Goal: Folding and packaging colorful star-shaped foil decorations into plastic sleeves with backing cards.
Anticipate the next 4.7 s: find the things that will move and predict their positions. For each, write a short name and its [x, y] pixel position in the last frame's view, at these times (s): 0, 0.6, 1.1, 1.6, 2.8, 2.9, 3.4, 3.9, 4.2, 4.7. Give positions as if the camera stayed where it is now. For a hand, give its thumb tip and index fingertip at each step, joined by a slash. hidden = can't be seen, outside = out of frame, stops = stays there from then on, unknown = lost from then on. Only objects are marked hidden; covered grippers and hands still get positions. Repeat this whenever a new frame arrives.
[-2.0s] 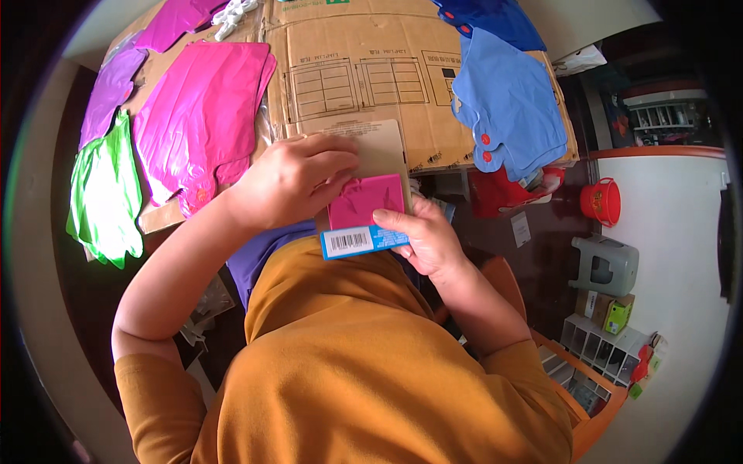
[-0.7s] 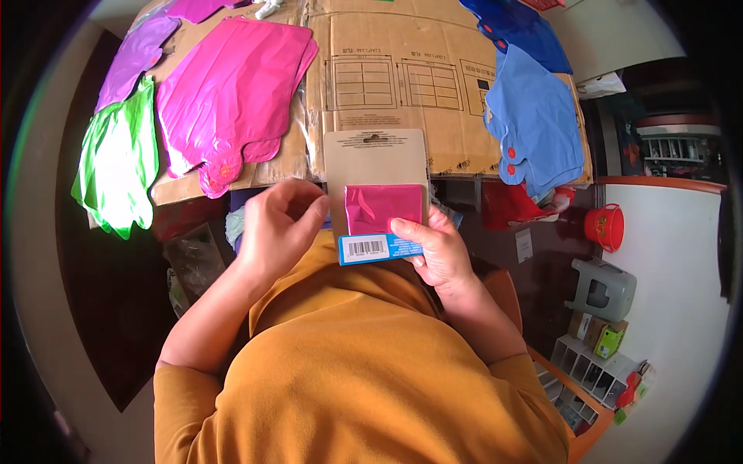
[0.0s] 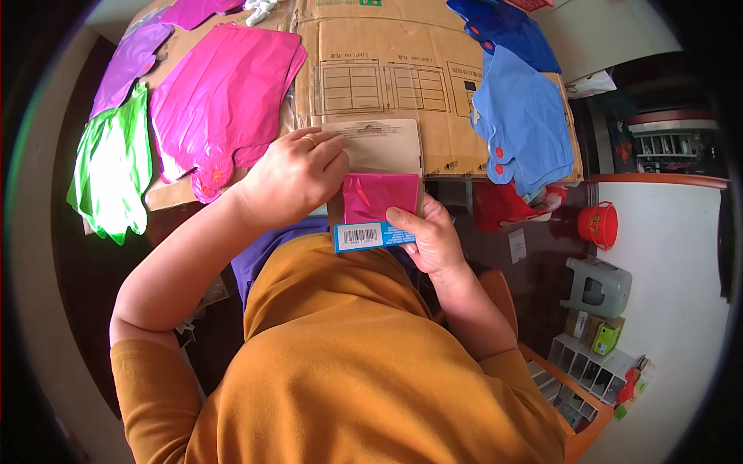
backing card with folded pink foil in clear sleeve: [373, 186] [371, 182] [369, 177] [369, 175] [359, 166] [361, 166] [363, 164] [353, 149] [355, 146] [340, 152]
left hand: [329, 176]/[340, 157] [335, 180]/[343, 160] [357, 184]/[365, 166] [362, 167]/[362, 161] [333, 177]/[356, 152] [313, 178]/[313, 156] [341, 187]/[362, 188] [309, 184]/[369, 180] [351, 178]/[374, 175] [351, 210]/[365, 201]
right hand: [393, 209]/[387, 197] [387, 208]/[383, 194] [379, 204]/[377, 196] [374, 199]/[374, 193] [372, 191]/[369, 189] [374, 189]/[372, 187] [383, 194]/[415, 195] [401, 190]/[392, 173] [400, 187]/[391, 170] [382, 198]/[369, 174]

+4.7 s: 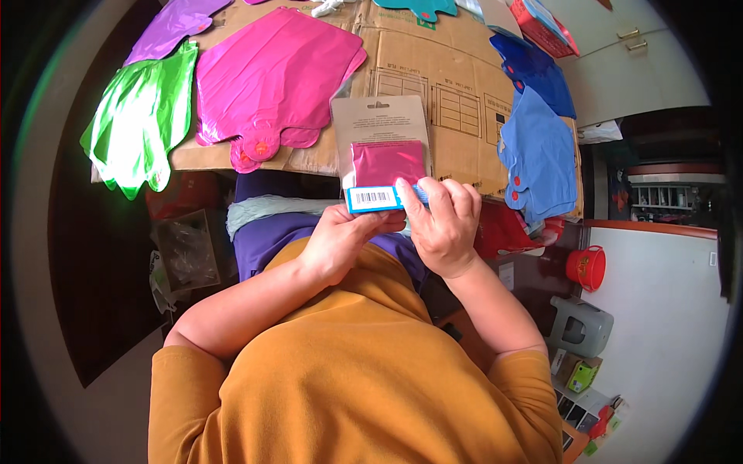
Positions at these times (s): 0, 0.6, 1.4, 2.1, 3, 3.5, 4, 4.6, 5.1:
backing card with folded pink foil in clear sleeve: [383, 153] [384, 154] [385, 152] [379, 152] [395, 138] [394, 135] [401, 141] [409, 149] [421, 158]
left hand: [382, 210]/[396, 204] [359, 199]/[370, 198] [358, 192]/[364, 195] [353, 193]/[358, 194] [353, 165]/[342, 162] [400, 157]/[402, 123] [417, 147]/[425, 97] [410, 84]/[396, 85] [447, 108]/[433, 111]
right hand: [415, 203]/[409, 179] [422, 200]/[438, 182] [414, 189]/[406, 200] [404, 194]/[401, 206] [413, 195]/[404, 196] [406, 192]/[400, 195] [409, 192]/[398, 195] [425, 205]/[418, 199] [428, 213]/[424, 213]

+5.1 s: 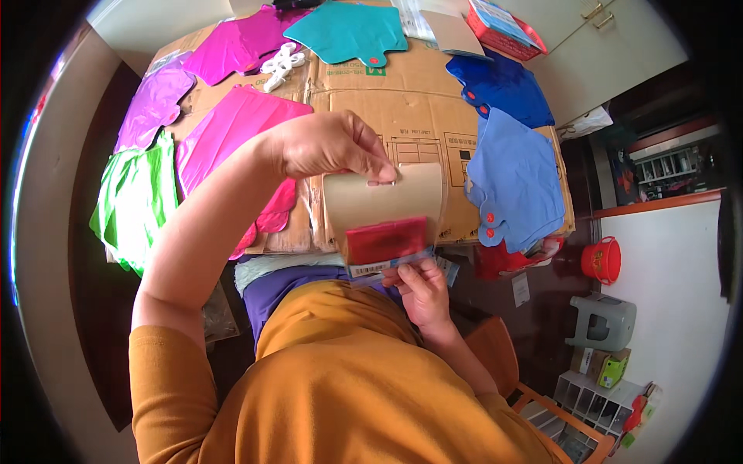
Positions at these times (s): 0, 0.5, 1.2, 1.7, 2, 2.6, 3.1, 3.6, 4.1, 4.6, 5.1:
backing card with folded pink foil in clear sleeve: [384, 220] [376, 215] [384, 213] [381, 214] [377, 219] [378, 218] [379, 210] [379, 211] [378, 197] [368, 169] [365, 171]
left hand: [393, 175]/[384, 177] [369, 154]/[361, 160] [358, 145]/[356, 162] [357, 152]/[356, 157] [364, 160]/[360, 164] [359, 179]/[352, 181] [351, 163]/[351, 131] [385, 214]/[385, 190] [394, 249]/[413, 194] [377, 228]/[399, 180] [374, 241]/[400, 196]
right hand: [404, 266]/[400, 266] [401, 266]/[397, 263] [399, 267]/[399, 262] [402, 265]/[394, 260] [398, 269]/[390, 264] [406, 268]/[401, 266] [397, 260]/[395, 258] [394, 256]/[390, 260] [398, 245]/[389, 252] [462, 228]/[454, 238] [546, 44]/[544, 42]

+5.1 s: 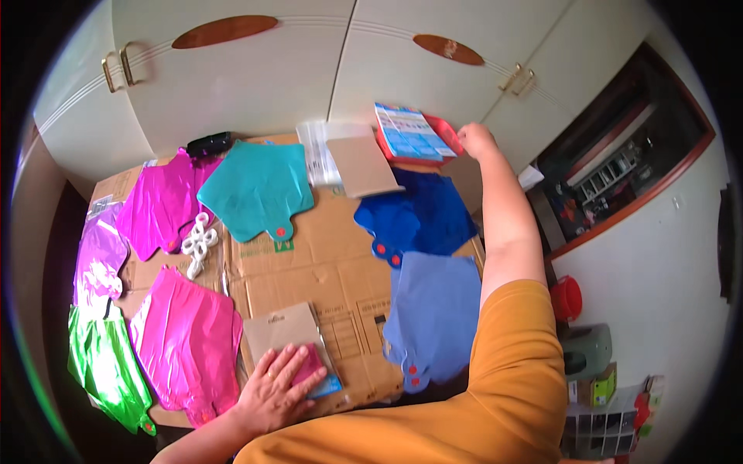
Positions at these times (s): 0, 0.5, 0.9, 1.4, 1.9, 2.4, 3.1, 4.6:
bunch of white plastic straws: hidden hidden hidden hidden [477, 117] [339, 215] [345, 217] [345, 217]
single white plastic straw: hidden hidden hidden hidden hidden hidden [370, 228] [322, 354]
left hand: [312, 406]/[324, 371] [306, 409]/[322, 379] [303, 411]/[321, 379] [303, 411]/[319, 379] [311, 408]/[323, 371] [316, 399]/[326, 366] [311, 400]/[305, 375] [307, 399]/[301, 393]
right hand: [461, 138]/[459, 136] [444, 136]/[431, 136] [430, 144]/[424, 140] [439, 135]/[441, 133] [476, 117]/[481, 119] [341, 219]/[356, 214] [354, 200]/[361, 201] [341, 388]/[346, 365]

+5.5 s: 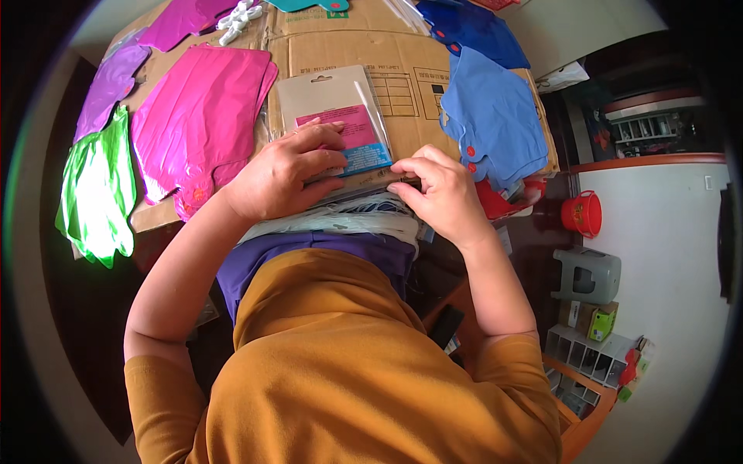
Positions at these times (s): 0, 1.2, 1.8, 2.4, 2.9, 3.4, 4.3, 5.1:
backing card with folded pink foil in clear sleeve: [334, 122] [332, 121] [325, 120] [394, 179] [566, 167] hidden hidden hidden
pink foil star balloon: [200, 119] [200, 119] [200, 119] [200, 119] [200, 119] [193, 121] [223, 113] [327, 77]
left hand: [334, 182]/[343, 163] [309, 203]/[312, 177] [297, 181]/[315, 152] [338, 250]/[365, 230] [193, 199]/[190, 174] [179, 206]/[185, 190] [192, 166]/[180, 140] [127, 238]/[117, 213]
right hand: [397, 185]/[402, 173] [393, 195]/[388, 174] [372, 157]/[401, 153] [421, 218]/[402, 216] [553, 186]/[551, 184] [583, 173]/[583, 169] [209, 84]/[212, 73] [354, 170]/[351, 133]

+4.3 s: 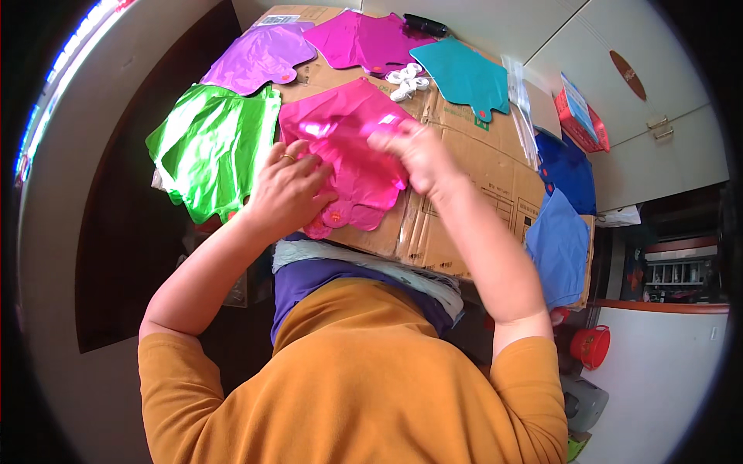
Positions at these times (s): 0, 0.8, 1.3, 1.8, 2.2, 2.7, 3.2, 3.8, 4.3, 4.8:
pink foil star balloon: [362, 157] [460, 180] [399, 150] stops
green foil star balloon: [215, 146] [215, 146] [214, 138] [209, 139] [201, 129] outside [260, 53] [300, 33] outside [310, 79]
purple foil star balloon: [260, 57] [260, 57] [260, 57] [260, 57] [260, 57] [260, 57] [275, 77] [252, 42] outside [262, 37]
left hand: [331, 192]/[331, 165] [237, 213]/[239, 187] [224, 224]/[233, 207] [217, 186]/[215, 184] [233, 188]/[219, 165] [225, 135]/[210, 115] [278, 81]/[276, 80] [280, 65]/[281, 56] [207, 119]/[187, 85] [208, 114]/[195, 104]
right hand: [373, 134]/[375, 123] [454, 263]/[462, 234] [247, 184]/[249, 181] [235, 180]/[235, 172] [223, 146]/[226, 144] outside [290, 64]/[286, 64] [287, 44]/[292, 49] outside [292, 27]/[291, 38]

